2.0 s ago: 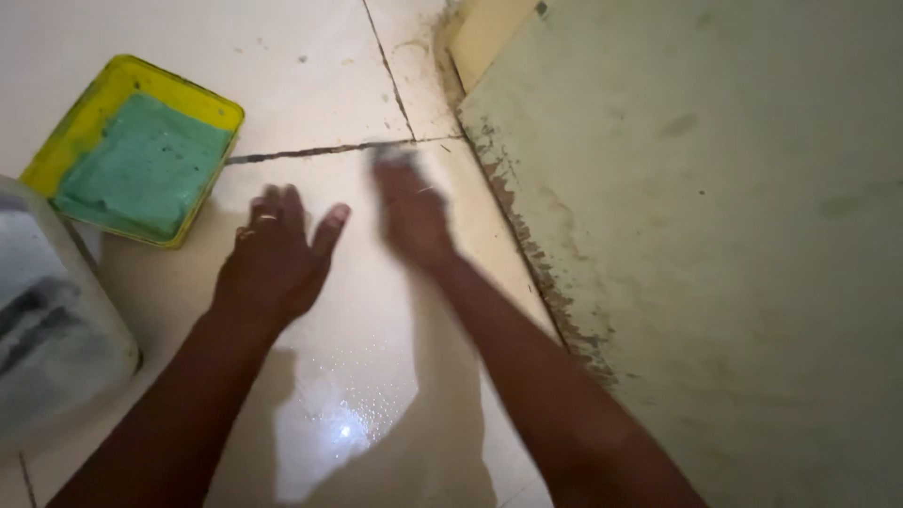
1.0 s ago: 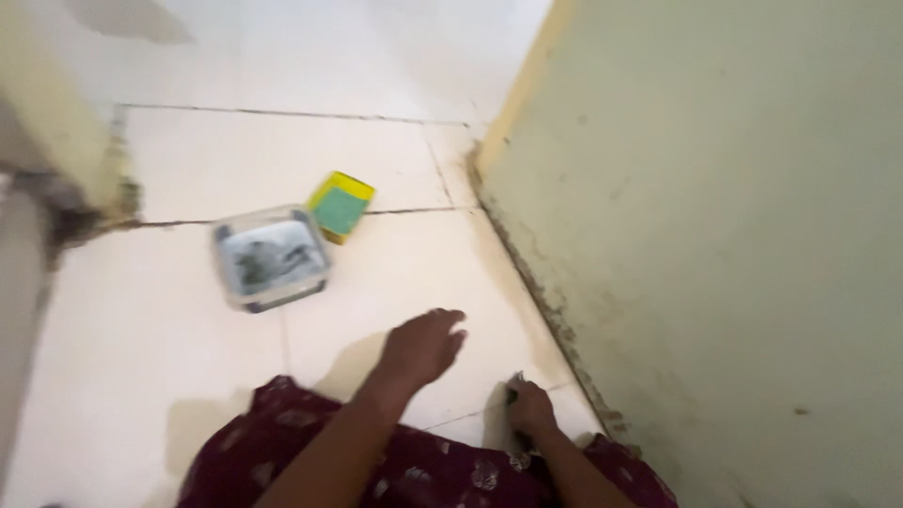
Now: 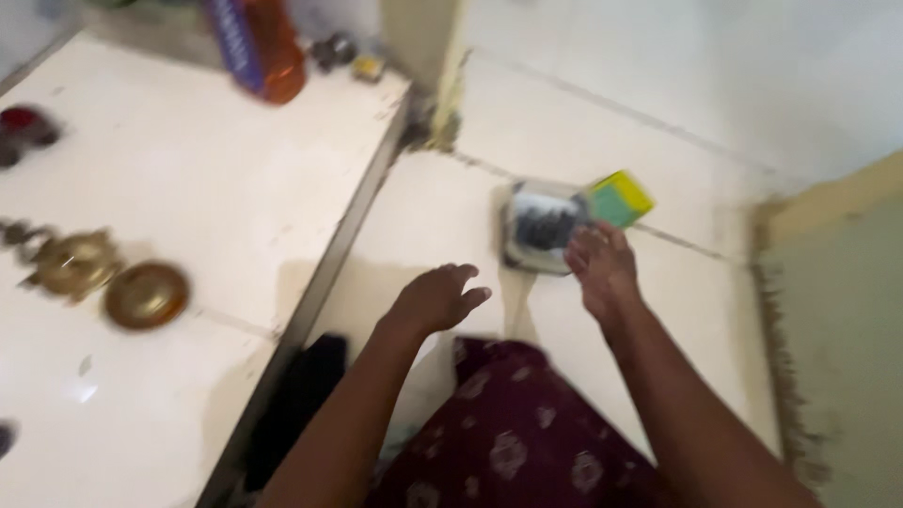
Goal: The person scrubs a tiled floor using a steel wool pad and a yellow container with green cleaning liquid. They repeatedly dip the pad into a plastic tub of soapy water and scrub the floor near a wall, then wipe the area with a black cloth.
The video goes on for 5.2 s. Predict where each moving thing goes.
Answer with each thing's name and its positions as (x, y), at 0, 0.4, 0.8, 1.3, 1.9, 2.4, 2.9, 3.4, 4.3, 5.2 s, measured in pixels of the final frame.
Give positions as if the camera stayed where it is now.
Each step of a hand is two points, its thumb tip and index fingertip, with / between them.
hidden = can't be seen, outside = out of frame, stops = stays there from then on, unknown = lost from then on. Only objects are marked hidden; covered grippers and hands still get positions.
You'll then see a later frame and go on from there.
black cloth: (299, 402) (299, 402) (299, 402) (288, 353) (575, 322) outside (669, 479) (648, 464) (668, 442) (690, 322)
left hand: (486, 293)/(472, 274) (327, 464)/(323, 425) outside (287, 397)/(269, 341) (553, 329)/(565, 273) outside/(881, 476) (658, 483)/(673, 471) (666, 454)/(678, 438) (691, 394)/(674, 380) (697, 384)/(692, 356)
right hand: (569, 239)/(570, 227) (321, 398)/(329, 367) (307, 453)/(311, 410) (389, 362)/(385, 336) (638, 361)/(657, 308) outside outside (666, 505)/outside (694, 451)/(739, 456) (707, 327)/(729, 300)

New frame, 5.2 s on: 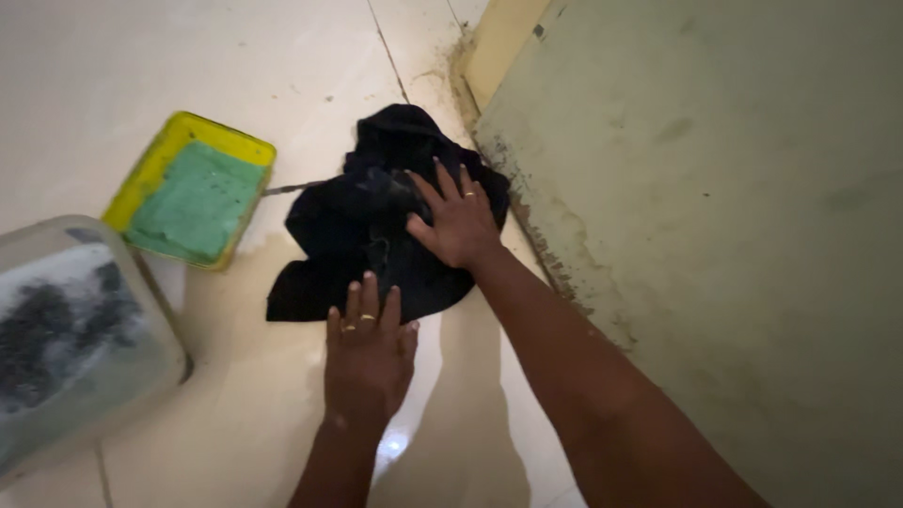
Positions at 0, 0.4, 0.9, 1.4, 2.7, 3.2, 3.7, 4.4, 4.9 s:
black cloth: (384, 219) (428, 265) (571, 419) (532, 453) (386, 214) (282, 357) outside (198, 406) (302, 504)
yellow container with green soap: (192, 190) (192, 190) (192, 190) (192, 190) (62, 128) outside stops
clear plastic tub of soapy water: (63, 339) (63, 339) (63, 339) (63, 339) (63, 339) outside outside outside outside
left hand: (409, 324)/(388, 287) (436, 339)/(421, 324) (558, 481)/(532, 456) (472, 389)/(435, 379) (201, 153)/(166, 148) (95, 402)/(64, 335) outside (52, 421)/(57, 370) (162, 399)/(155, 352)
right hand: (394, 224)/(398, 169) (465, 276)/(488, 227) (582, 450)/(611, 393) (591, 450)/(576, 435) (324, 220)/(350, 176) (220, 400)/(217, 341) outside (182, 480)/(121, 453) outside

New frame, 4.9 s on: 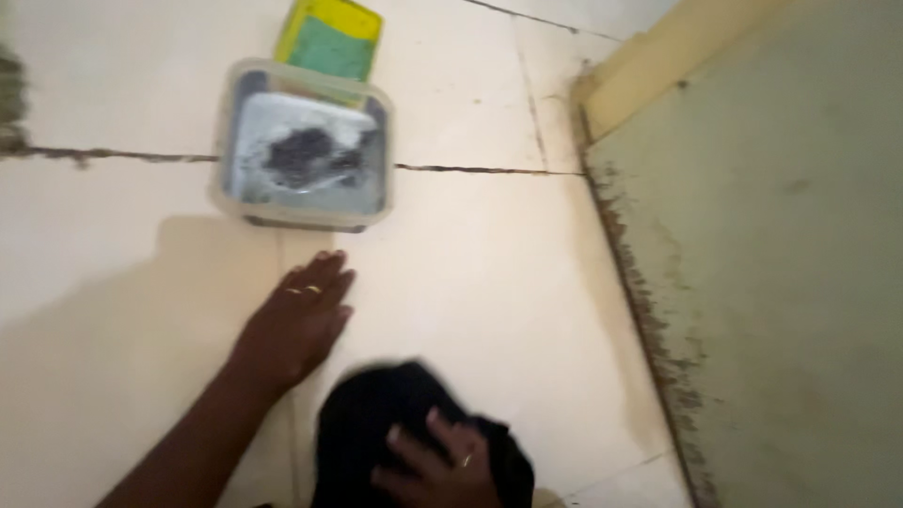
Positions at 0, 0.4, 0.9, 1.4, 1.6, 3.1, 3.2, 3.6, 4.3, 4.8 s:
black cloth: (409, 437) (562, 359) (278, 337) (552, 235) (569, 258) hidden hidden outside outside outside
clear plastic tub of soapy water: (306, 147) (306, 147) (306, 147) (352, 126) (369, 122) hidden hidden hidden (396, 112) (396, 112)
left hand: (348, 312)/(351, 274) (346, 299)/(341, 258) (262, 224)/(233, 190) (340, 218)/(302, 203) (363, 211)/(331, 203) unknown
right hand: (423, 467)/(413, 442) (512, 379)/(519, 337) (220, 379)/(208, 329) (534, 231)/(547, 204) (555, 264)/(567, 237) outside outside outside outside unknown

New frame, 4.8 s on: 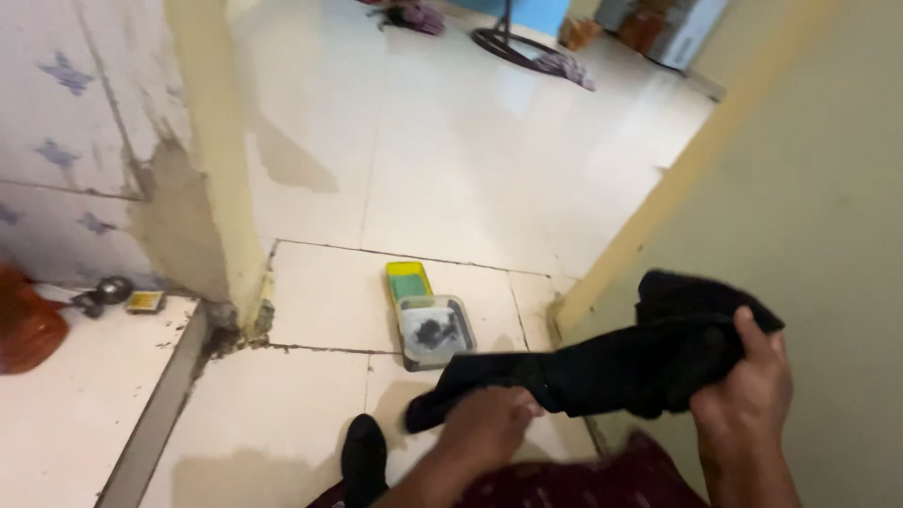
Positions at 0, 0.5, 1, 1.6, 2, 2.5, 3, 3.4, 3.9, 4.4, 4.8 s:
dark scouring pad: (430, 333) (430, 333) (430, 333) (430, 333) (430, 333) (445, 318) (458, 304) (467, 294) (465, 286) (459, 281) (423, 268)
black cloth: (635, 360) (580, 301) (582, 328) (543, 371) (519, 377) stops
clear plastic tub of soapy water: (435, 332) (435, 332) (435, 332) (435, 332) (453, 301) (456, 321) (458, 316) (455, 313) (456, 312) (460, 318) (460, 318)
left hand: (534, 397)/(523, 405) (562, 370)/(550, 344) (551, 366)/(546, 350) (502, 315)/(504, 312) (433, 319)/(433, 312) (445, 348)/(436, 331) (453, 338)/(452, 334) (451, 332)/(449, 327) (450, 327)/(449, 320) (447, 312)/(448, 306) (452, 306)/(438, 297)
right hand: (741, 318)/(737, 304) (636, 249)/(642, 237) (606, 292)/(604, 288) (568, 335)/(576, 316) (493, 329)/(486, 325) (455, 363)/(460, 345) (460, 352)/(465, 360) (479, 302)/(477, 308) (480, 313)/(467, 305) (465, 301)/(463, 292) (433, 286)/(428, 284)

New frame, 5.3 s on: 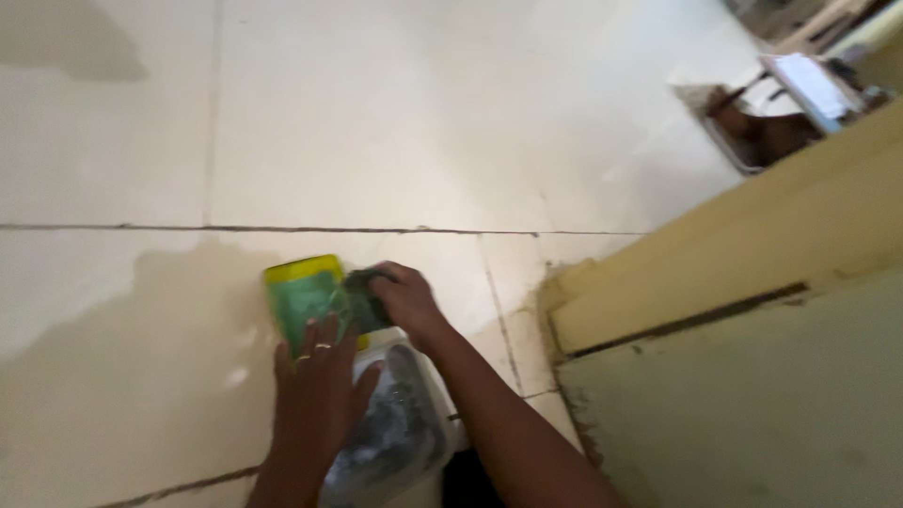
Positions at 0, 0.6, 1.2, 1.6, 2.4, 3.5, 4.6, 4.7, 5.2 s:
dark scouring pad: (365, 298) (529, 328) (514, 300) (541, 387) (532, 367) (537, 294) (480, 334) (518, 329) (510, 367)
left hand: (376, 371)/(355, 331) (459, 406)/(453, 365) (472, 391)/(475, 358) (474, 398)/(472, 371) (469, 413)/(475, 355) (467, 427)/(477, 338) (455, 377)/(443, 333) (443, 376)/(434, 333) (459, 403)/(469, 349)
right hand: (389, 298)/(379, 293) (494, 368)/(503, 344) (493, 336)/(515, 308) (497, 392)/(533, 366) (495, 412)/(528, 377) (504, 324)/(511, 305) (481, 349)/(488, 317) (500, 363)/(514, 337) (497, 401)/(518, 363)

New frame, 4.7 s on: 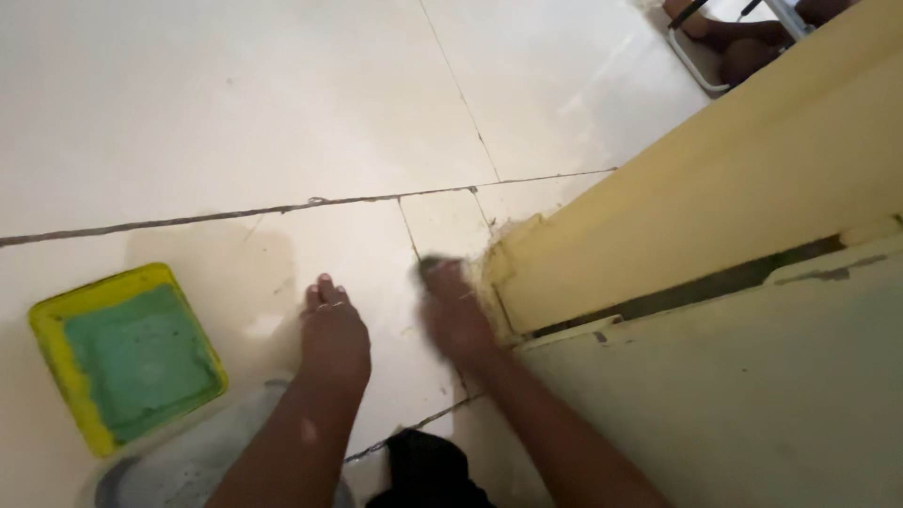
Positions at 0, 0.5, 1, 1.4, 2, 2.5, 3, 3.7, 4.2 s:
dark scouring pad: (436, 271) (425, 317) (468, 336) (424, 338) (224, 335) (91, 196) (142, 184) (427, 309) (407, 300)
yellow container with green soap: (128, 357) (128, 357) (128, 357) (128, 357) (128, 357) (128, 357) outside (52, 358) (52, 358)
clear plastic tub of soapy water: (212, 457) (212, 457) (212, 457) (212, 457) (84, 440) (136, 449) stops
left hand: (353, 335)/(338, 284) (375, 364)/(382, 300) (395, 336)/(389, 305) (402, 338)/(396, 318) (175, 427)/(160, 397) (125, 310)/(111, 294) (207, 307)/(170, 279) (348, 371)/(344, 340) (355, 411)/(357, 317)
right hand: (421, 313)/(438, 280) (418, 358)/(443, 310) (425, 376)/(460, 336) (434, 357)/(434, 335) (285, 328)/(256, 305) (115, 226)/(65, 208) (157, 186)/(137, 172) (401, 317)/(415, 283) (399, 325)/(420, 286)

